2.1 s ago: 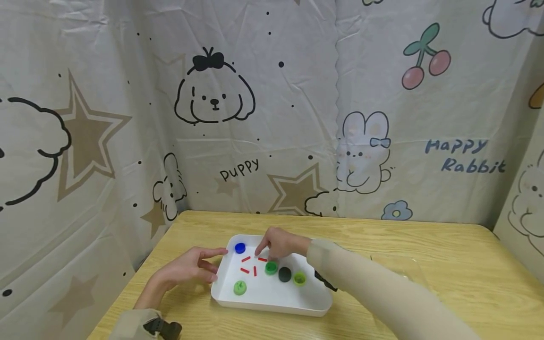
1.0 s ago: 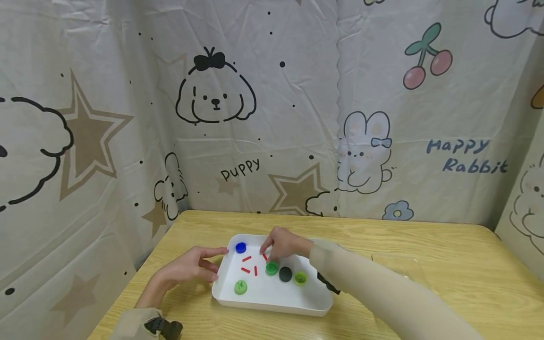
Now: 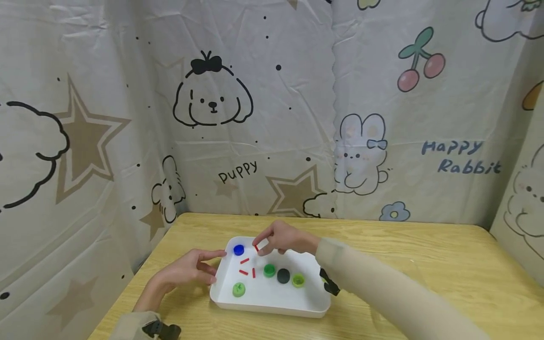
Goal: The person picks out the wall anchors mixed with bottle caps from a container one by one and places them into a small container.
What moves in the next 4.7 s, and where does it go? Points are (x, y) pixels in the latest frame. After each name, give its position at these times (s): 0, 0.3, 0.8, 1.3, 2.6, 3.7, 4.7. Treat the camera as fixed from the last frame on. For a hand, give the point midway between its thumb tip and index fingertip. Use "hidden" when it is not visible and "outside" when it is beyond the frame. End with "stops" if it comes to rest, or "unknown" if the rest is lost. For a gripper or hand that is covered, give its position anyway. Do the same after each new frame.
red wall anchor: (257, 248) (256, 247) (269, 243) (289, 247) (350, 256) (392, 271) (400, 277)
right hand: (256, 248) (256, 248) (268, 244) (288, 248) (346, 254) (386, 267) (394, 274)

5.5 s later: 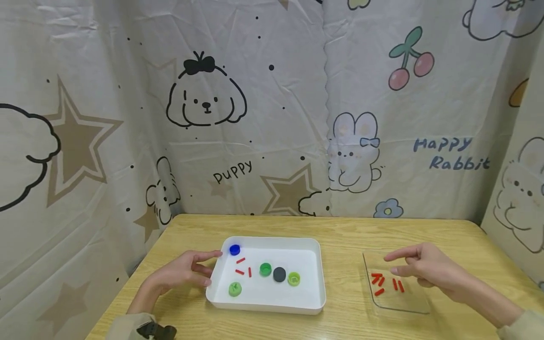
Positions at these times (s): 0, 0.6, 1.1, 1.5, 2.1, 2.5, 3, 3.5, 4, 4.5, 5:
right hand: (383, 262) (338, 257) (306, 259) (282, 261) (259, 268) (253, 270) (250, 271) stops

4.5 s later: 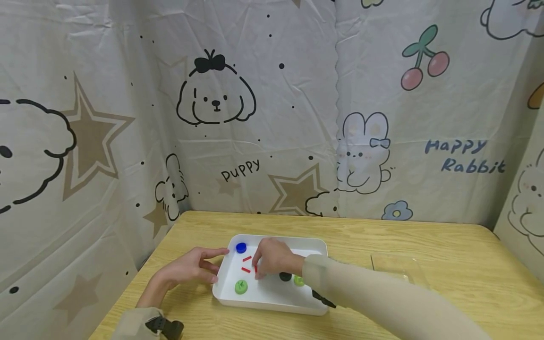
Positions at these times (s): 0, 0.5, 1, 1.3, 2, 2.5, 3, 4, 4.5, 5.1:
red wall anchor: (256, 269) (255, 269) (255, 270) (255, 270) (252, 272) (251, 266) (262, 260) (299, 264) (317, 266) (351, 267)
right hand: (254, 270) (253, 268) (254, 269) (254, 269) (252, 272) (251, 266) (260, 259) (297, 263) (314, 265) (346, 263)

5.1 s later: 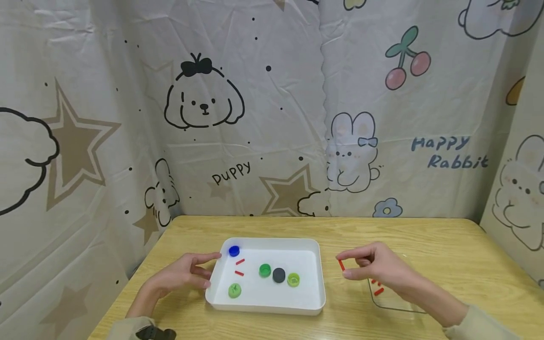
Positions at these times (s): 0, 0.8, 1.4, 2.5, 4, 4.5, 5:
red wall anchor: (342, 265) (385, 272) (391, 274) (386, 289) hidden hidden hidden
right hand: (337, 262) (380, 268) (384, 269) (346, 256) (245, 268) (240, 269) (237, 271)

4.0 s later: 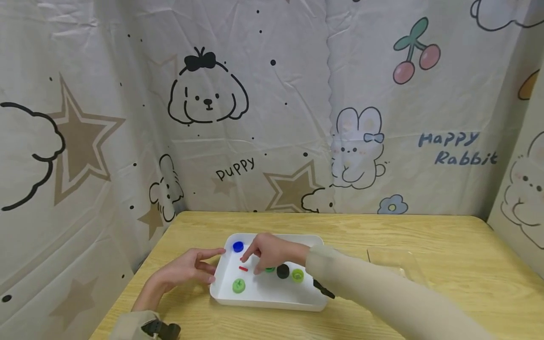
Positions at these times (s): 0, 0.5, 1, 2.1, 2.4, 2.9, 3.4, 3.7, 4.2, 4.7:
red wall anchor: (243, 268) (243, 268) (243, 268) (244, 269) (244, 268) (240, 263) (239, 264) (242, 264) (252, 268) (263, 273)
right hand: (249, 264) (244, 264) (242, 267) (243, 268) (242, 267) (240, 262) (240, 264) (242, 264) (252, 269) (262, 272)

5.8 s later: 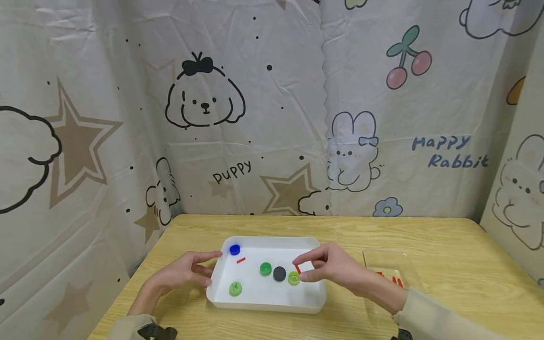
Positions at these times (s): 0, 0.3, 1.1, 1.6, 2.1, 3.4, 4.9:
red wall anchor: (298, 269) (310, 269) (354, 270) (380, 274) (389, 278) (392, 291) hidden
right hand: (296, 268) (307, 267) (349, 266) (375, 269) (384, 274) (388, 273) (284, 259)

